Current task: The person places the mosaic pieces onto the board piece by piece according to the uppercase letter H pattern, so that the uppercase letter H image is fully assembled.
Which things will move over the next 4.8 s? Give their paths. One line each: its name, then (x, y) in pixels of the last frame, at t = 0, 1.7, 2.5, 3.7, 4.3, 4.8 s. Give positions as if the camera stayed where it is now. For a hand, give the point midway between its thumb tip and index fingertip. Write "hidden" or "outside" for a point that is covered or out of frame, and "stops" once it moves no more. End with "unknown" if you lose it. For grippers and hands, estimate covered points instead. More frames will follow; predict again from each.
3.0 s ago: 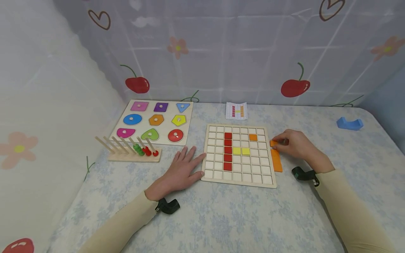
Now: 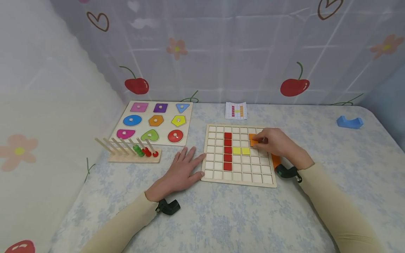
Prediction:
right hand: (255, 144) (254, 144) (256, 145) (261, 144) (275, 150) (277, 151)

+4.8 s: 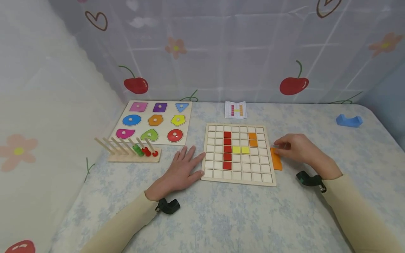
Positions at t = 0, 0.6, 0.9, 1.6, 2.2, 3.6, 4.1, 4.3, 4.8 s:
orange square mosaic tile: (275, 152) (274, 151) (274, 151) (274, 149) (274, 149) (275, 148) (275, 147) (274, 147) (267, 147)
right hand: (276, 149) (275, 151) (275, 151) (274, 151) (276, 151) (276, 150) (276, 150) (275, 149) (267, 149)

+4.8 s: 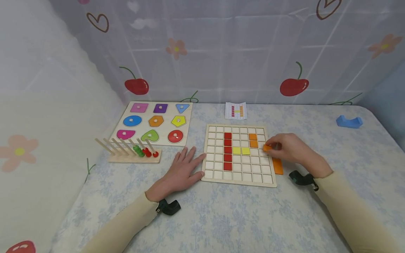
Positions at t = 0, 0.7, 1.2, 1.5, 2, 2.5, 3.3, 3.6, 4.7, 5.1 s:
orange square mosaic tile: (267, 148) (257, 148) (256, 148) (254, 150) stops
right hand: (268, 150) (258, 150) (257, 150) stops

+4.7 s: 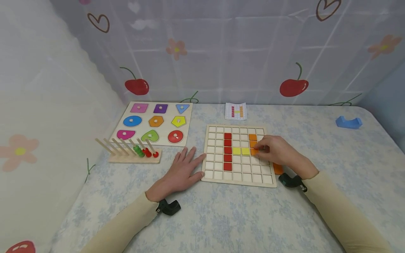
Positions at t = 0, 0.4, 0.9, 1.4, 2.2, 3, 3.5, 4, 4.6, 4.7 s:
right hand: (256, 153) (256, 153) (262, 152) (275, 158) (280, 162) stops

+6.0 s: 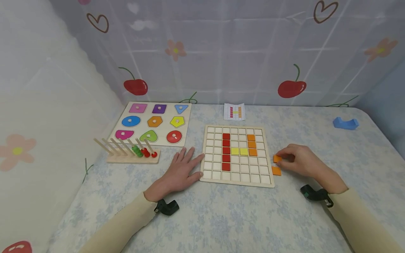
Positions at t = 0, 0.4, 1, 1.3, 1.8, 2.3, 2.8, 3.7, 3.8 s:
orange square mosaic tile: (277, 159) (277, 159) (270, 159) (263, 159) (255, 158) stops
right hand: (279, 161) (278, 161) (271, 161) (263, 161) (256, 160) stops

